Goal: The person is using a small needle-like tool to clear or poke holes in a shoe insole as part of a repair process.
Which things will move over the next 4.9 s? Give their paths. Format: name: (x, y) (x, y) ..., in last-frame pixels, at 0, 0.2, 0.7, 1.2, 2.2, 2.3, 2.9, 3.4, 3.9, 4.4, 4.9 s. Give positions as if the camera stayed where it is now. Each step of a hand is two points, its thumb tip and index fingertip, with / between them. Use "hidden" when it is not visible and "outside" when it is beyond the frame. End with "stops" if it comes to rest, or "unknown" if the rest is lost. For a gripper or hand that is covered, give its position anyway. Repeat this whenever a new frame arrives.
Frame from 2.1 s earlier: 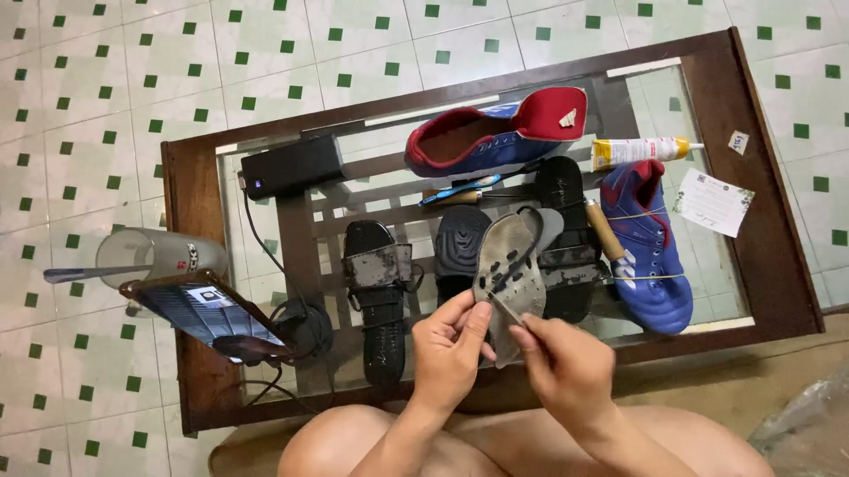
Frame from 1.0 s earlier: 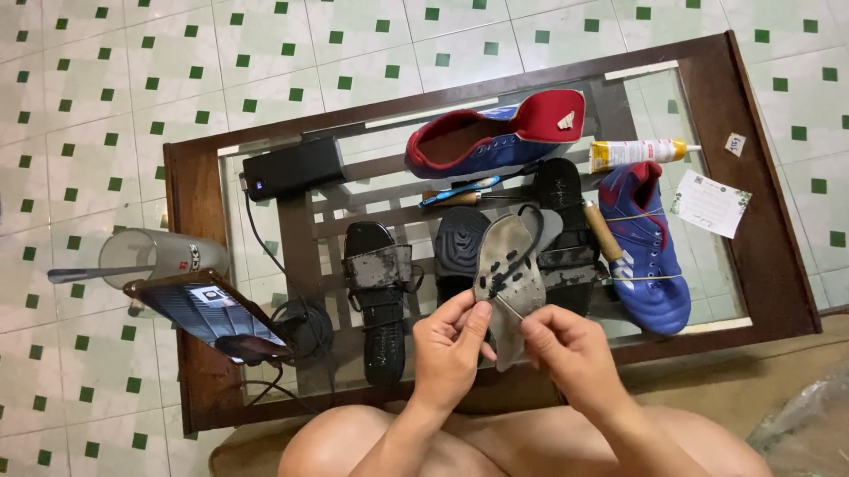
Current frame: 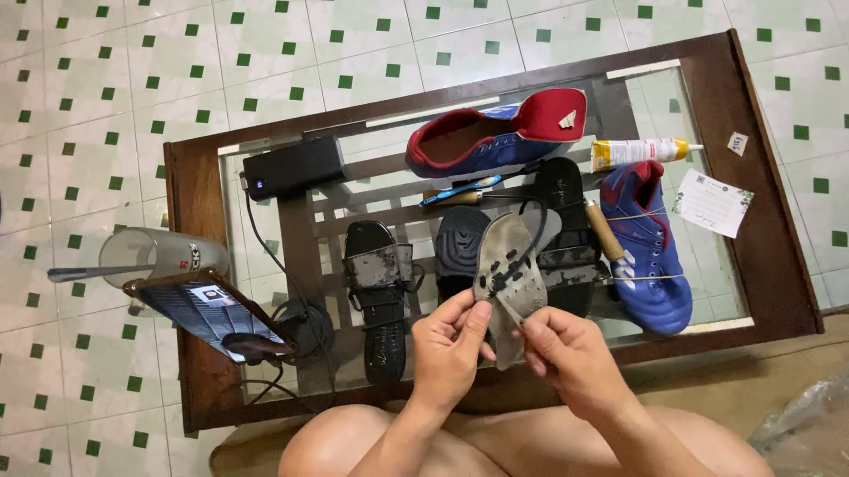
grey perforated insole: (511, 284) (512, 284) (506, 304) (494, 360) (504, 286) stops
metal tweezers: (512, 313) (521, 312) (514, 327) (498, 383) (507, 314) (505, 315) stops
black shoelace: (517, 268) (520, 267) (513, 283) (498, 349) (511, 271) stops
left hand: (486, 311)/(492, 291) (487, 313)/(493, 291) (480, 325)/(488, 307) (472, 386)/(475, 373) (478, 314)/(485, 293) stops
right hand: (533, 326)/(520, 341) (533, 326)/(547, 319) (526, 340)/(533, 335) (509, 399)/(516, 394) (522, 324)/(524, 314) (524, 325)/(522, 311) (516, 320)/(515, 311) (512, 325)/(515, 314) (513, 328)/(517, 318) stops

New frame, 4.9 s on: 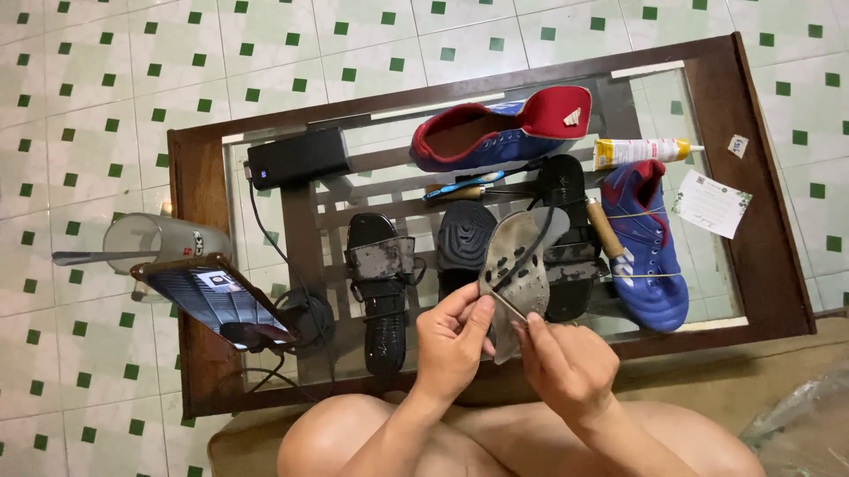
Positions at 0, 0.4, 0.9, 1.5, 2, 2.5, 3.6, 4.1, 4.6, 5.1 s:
right hand: (526, 322)/(532, 315) (527, 330)/(539, 319) (532, 364)/(528, 366) (522, 459)/(528, 451) (530, 323)/(534, 320) (536, 326)/(538, 320) (532, 325)/(537, 320) (529, 334)/(534, 325) (540, 331)/(532, 327) (535, 330)/(526, 342)

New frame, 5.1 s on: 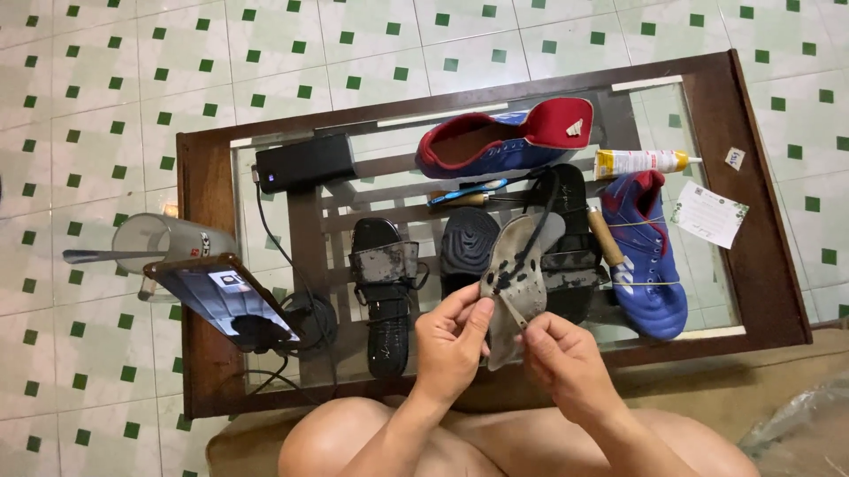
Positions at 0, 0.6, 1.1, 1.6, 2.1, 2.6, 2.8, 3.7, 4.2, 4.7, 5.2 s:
black shoelace: (520, 264) (519, 263) (518, 264) (524, 276) (527, 279) (530, 289) (527, 295) (526, 284) (529, 284) (529, 289) (525, 295)
left hand: (487, 309)/(492, 286) (487, 308)/(491, 287) (485, 308)/(489, 287) (484, 308)/(486, 287) (486, 310)/(488, 287) (495, 320)/(501, 304) stops
right hand: (535, 332)/(526, 344) (541, 326)/(528, 341) (525, 334)/(526, 325) (532, 328)/(539, 321) (522, 336)/(528, 324) (532, 328)/(533, 309) (534, 328)/(536, 309) (531, 340)/(532, 324) (543, 329)/(526, 334) (537, 331)/(524, 329) (534, 323)/(533, 312)

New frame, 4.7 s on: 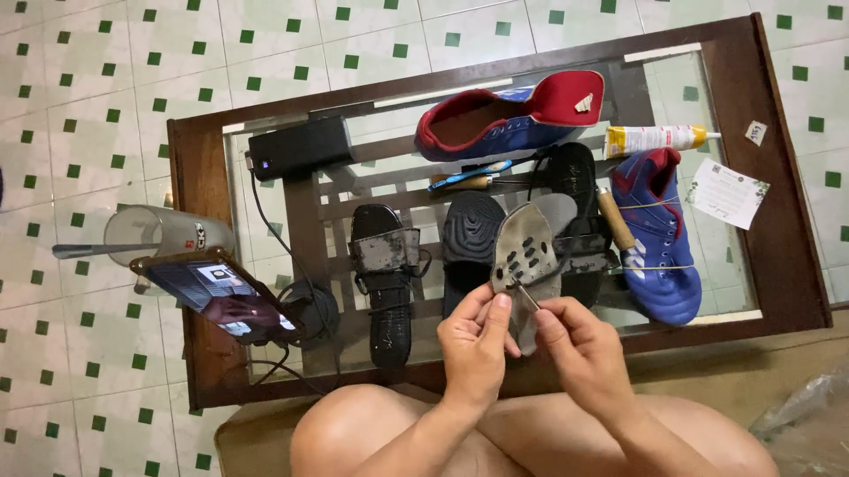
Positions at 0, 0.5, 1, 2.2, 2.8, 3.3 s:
grey perforated insole: (525, 265) (523, 267) (524, 266) (514, 277) (485, 290) (481, 274)
metal tweezers: (529, 299) (519, 299) (527, 302) (517, 315) (507, 338) (570, 299)
black shoelace: (536, 277) (532, 283) (534, 281) (529, 288) (502, 309) (502, 308)
left hand: (503, 304)/(511, 289) (499, 301)/(508, 287) (499, 300)/(508, 286) (488, 298)/(497, 299) (461, 316)/(463, 298) (462, 304)/(464, 289)
right hand: (544, 321)/(531, 319) (541, 313)/(540, 302) (537, 321)/(540, 305) (530, 341)/(528, 328) (508, 359)/(510, 348) (542, 301)/(532, 315)

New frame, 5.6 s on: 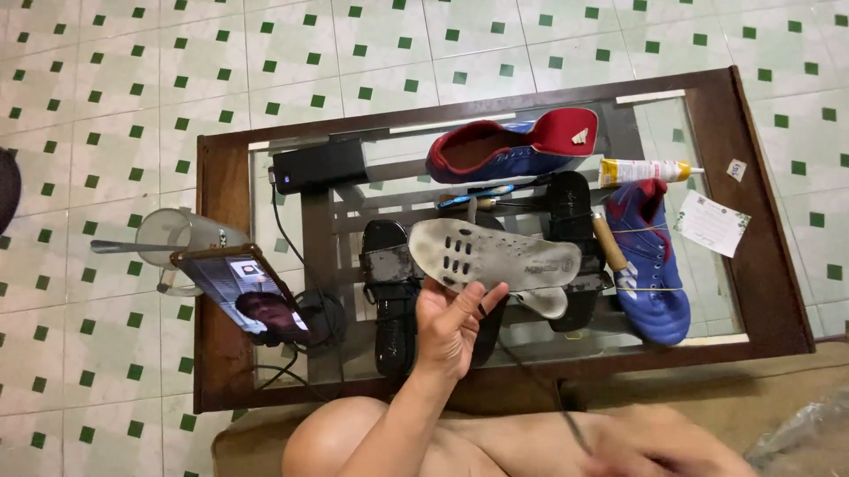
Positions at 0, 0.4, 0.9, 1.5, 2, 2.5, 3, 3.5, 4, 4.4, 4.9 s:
grey perforated insole: (494, 258) (502, 250) (506, 261) (501, 255) (502, 258) (517, 264) (505, 260) (500, 257) (503, 255) (498, 258) (507, 258)
metal tweezers: hidden (548, 335) (533, 318) (537, 300) (538, 294) (540, 286) (542, 292) (554, 286) (549, 303) (540, 288) (521, 289)
black shoelace: (537, 382) (496, 329) (492, 331) (494, 326) (494, 326) (508, 321) (502, 327) (509, 317) (500, 313) (507, 312) (517, 308)
left hand: (476, 290)/(466, 255) (481, 285)/(494, 279) (477, 279)/(479, 269) (485, 290)/(487, 276) (494, 296)/(493, 281) (505, 301)/(505, 282) (496, 296)/(495, 281) (490, 287)/(495, 276) (472, 281)/(483, 284) (484, 290)/(495, 284) (491, 292)/(501, 288)
right hand: (570, 430)/(563, 451) (534, 339)/(522, 319) (520, 319)/(519, 323) (517, 312)/(513, 320) (516, 307)/(512, 317) (519, 298)/(512, 308) (522, 301)/(518, 307) (540, 291)/(535, 288) (565, 328)/(568, 325) (568, 305)/(557, 280) (552, 298)/(538, 280)

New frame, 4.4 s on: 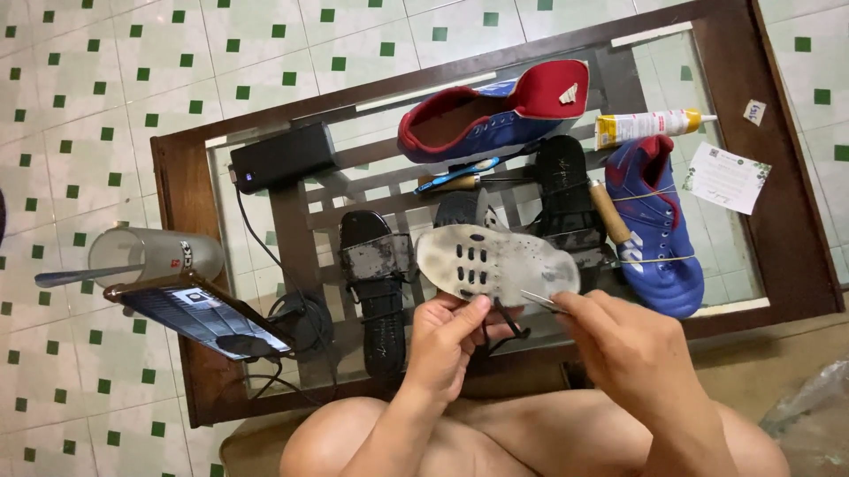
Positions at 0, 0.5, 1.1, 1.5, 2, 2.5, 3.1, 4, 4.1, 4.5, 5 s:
metal tweezers: (541, 301) (521, 303) (517, 303) (517, 301) (519, 297) (522, 296) (518, 299) (518, 294) (518, 294) (529, 294) (520, 300)
black shoelace: (507, 325) (517, 321) (509, 318) (510, 316) (512, 312) (510, 311) (506, 313) (514, 310) stops
right hand: (572, 319)/(559, 293) (554, 311)/(538, 293) (546, 305)/(539, 293) (548, 299)/(541, 293) (553, 299)/(541, 288) (556, 301)/(544, 287) (566, 304)/(542, 287) stops

